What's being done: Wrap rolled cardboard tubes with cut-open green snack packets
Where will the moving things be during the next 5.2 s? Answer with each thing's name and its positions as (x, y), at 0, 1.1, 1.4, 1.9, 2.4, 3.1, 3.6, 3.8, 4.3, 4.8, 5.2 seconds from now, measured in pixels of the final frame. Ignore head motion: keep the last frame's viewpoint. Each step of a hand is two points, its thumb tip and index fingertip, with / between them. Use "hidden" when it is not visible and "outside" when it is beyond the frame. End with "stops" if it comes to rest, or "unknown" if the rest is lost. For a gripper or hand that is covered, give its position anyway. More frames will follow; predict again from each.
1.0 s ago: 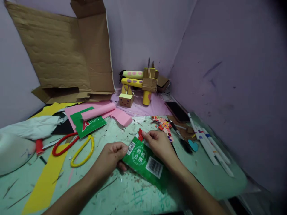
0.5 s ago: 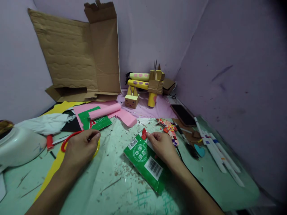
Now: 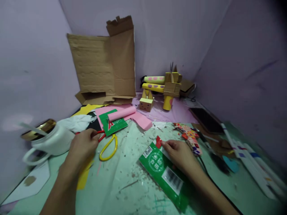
green printed cardboard piece with brown back: (164, 173) (156, 168) (157, 170) (158, 171) (160, 159) (158, 158) (159, 161) (156, 167) (166, 160) (168, 166) (169, 154)
left hand: (98, 135)/(99, 135) (145, 196)/(153, 165) (146, 190)/(152, 166) (149, 185)/(157, 176) (153, 161)/(149, 168) (143, 150)/(147, 154) (150, 152)/(147, 154) (153, 170)/(147, 167) (165, 169)/(150, 174) (161, 171)/(149, 179) (166, 166)/(163, 162)
right hand: (161, 142)/(161, 152) outside/(156, 177) (164, 200)/(161, 172) (169, 187)/(160, 174) (171, 171)/(170, 178) (168, 151)/(170, 157) (170, 151)/(170, 160) (167, 153)/(168, 162) (185, 163)/(167, 141) (181, 159)/(170, 159) (167, 151)/(161, 149)

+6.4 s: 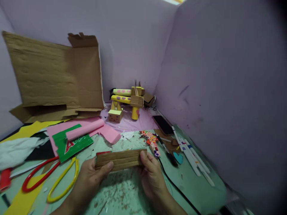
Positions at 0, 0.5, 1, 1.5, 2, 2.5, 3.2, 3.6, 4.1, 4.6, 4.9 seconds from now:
green printed cardboard piece with brown back: (122, 160) (119, 159) (121, 157) (122, 162) (122, 163) (122, 172) (124, 165) (123, 169) (125, 168) (131, 157) (133, 155)
scissors with red and yellow handles: (57, 172) (57, 172) (57, 172) (57, 172) (57, 172) (57, 172) (59, 166) (58, 182) (57, 173) (56, 159) (69, 152)
left hand: (115, 160)/(111, 168) (112, 157)/(106, 162) (107, 157)/(103, 165) (105, 154)/(100, 165) (106, 156)/(104, 161) (111, 164)/(104, 177) (56, 186)/(73, 162) (52, 192)/(52, 202) unknown
right hand: (140, 151)/(136, 154) (132, 159)/(128, 162) (130, 161)/(128, 163) (133, 165)/(131, 172) (137, 160)/(138, 170) (128, 159)/(131, 148) (117, 152)/(120, 156) (116, 154)/(119, 158) (117, 154)/(121, 156) (126, 146)/(127, 147) (129, 144)/(128, 146)

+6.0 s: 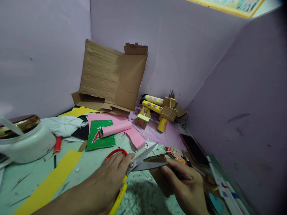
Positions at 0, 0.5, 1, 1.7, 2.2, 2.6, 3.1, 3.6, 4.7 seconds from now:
green printed cardboard piece with brown back: (161, 174) (161, 175) (159, 175) (161, 179) (162, 181) (159, 183) (159, 187) (136, 198) (151, 193)
left hand: (112, 189)/(133, 158) (112, 189)/(132, 157) (113, 187)/(132, 159) (113, 182)/(131, 176) unknown
right hand: (163, 166)/(158, 168) (163, 165)/(157, 165) (162, 166)/(158, 171) (161, 166)/(159, 175) (160, 167)/(159, 179) (157, 168)/(156, 180) (153, 170)/(152, 176) (137, 189)/(135, 196) (147, 176)/(148, 191)

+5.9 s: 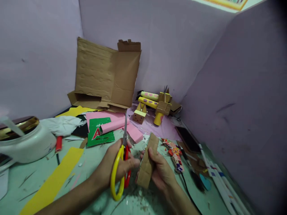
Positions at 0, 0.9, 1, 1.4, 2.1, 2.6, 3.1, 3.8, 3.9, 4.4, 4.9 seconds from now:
green printed cardboard piece with brown back: (148, 161) (146, 160) (149, 154) (156, 152) (150, 157) (160, 188) (152, 147) (176, 148) stops
scissors with red and yellow handles: (123, 154) (127, 162) (125, 157) (130, 158) (126, 160) (126, 171) (121, 152) (131, 160) stops
left hand: (139, 160)/(132, 149) (134, 166)/(132, 163) (131, 160)/(131, 157) (126, 160)/(134, 144) (129, 160)/(134, 156) (129, 169)/(138, 167) (135, 154)/(131, 144) (122, 168)/(136, 149) (122, 167)/(136, 149) (122, 167)/(137, 149) (120, 162)/(135, 149)
right hand: (149, 148)/(146, 152) (152, 150)/(149, 149) (156, 149)/(154, 148) (156, 150)/(154, 148) (157, 149)/(153, 146) (150, 174)/(139, 173) (141, 161)/(137, 152) (158, 152)/(157, 150) (157, 152)/(156, 151) (157, 152)/(155, 152) (157, 155)/(156, 155)

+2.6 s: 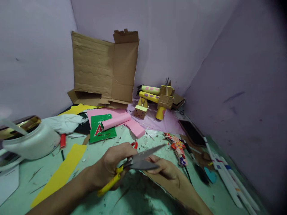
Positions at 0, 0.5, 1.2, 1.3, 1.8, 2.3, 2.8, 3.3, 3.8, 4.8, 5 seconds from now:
green printed cardboard piece with brown back: (161, 182) (152, 142) (177, 142) (177, 141) (177, 143) (176, 142) (179, 144) (176, 144) (176, 143) (171, 145) (170, 145)
scissors with red and yellow handles: (126, 166) (117, 148) (132, 152) (132, 152) (132, 152) (131, 153) (131, 153) (131, 153) (132, 154) stops
left hand: (129, 164)/(137, 161) (135, 149)/(131, 139) (123, 162)/(137, 144) (123, 161)/(137, 144) (123, 162)/(138, 144) (122, 157)/(136, 144) (124, 154)/(136, 142) (122, 155)/(135, 144) (120, 158)/(135, 146) stops
right hand: (150, 169)/(139, 167) (141, 155)/(137, 147) (158, 146)/(158, 145) (158, 146)/(157, 145) (157, 146)/(155, 147) (158, 149)/(156, 149) (156, 148)/(155, 146) (156, 149)/(154, 149) (156, 147)/(154, 147) (150, 152)/(149, 154) (150, 151)/(149, 152)

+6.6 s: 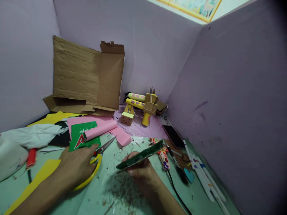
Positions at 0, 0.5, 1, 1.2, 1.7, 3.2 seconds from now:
green printed cardboard piece with brown back: (142, 155) (119, 161) (120, 169) (121, 169) (137, 161) (135, 167)
scissors with red and yellow handles: (96, 158) (86, 162) stops
left hand: (93, 161)/(98, 149) (113, 165)/(109, 175) (120, 165)/(121, 162) (120, 165)/(121, 159) (92, 137)/(94, 140) (79, 140)/(73, 138)
right hand: (128, 177)/(128, 161) (120, 185)/(115, 160) (126, 165)/(124, 156) (126, 164)/(124, 156) (140, 158)/(138, 152) (139, 165)/(138, 159)

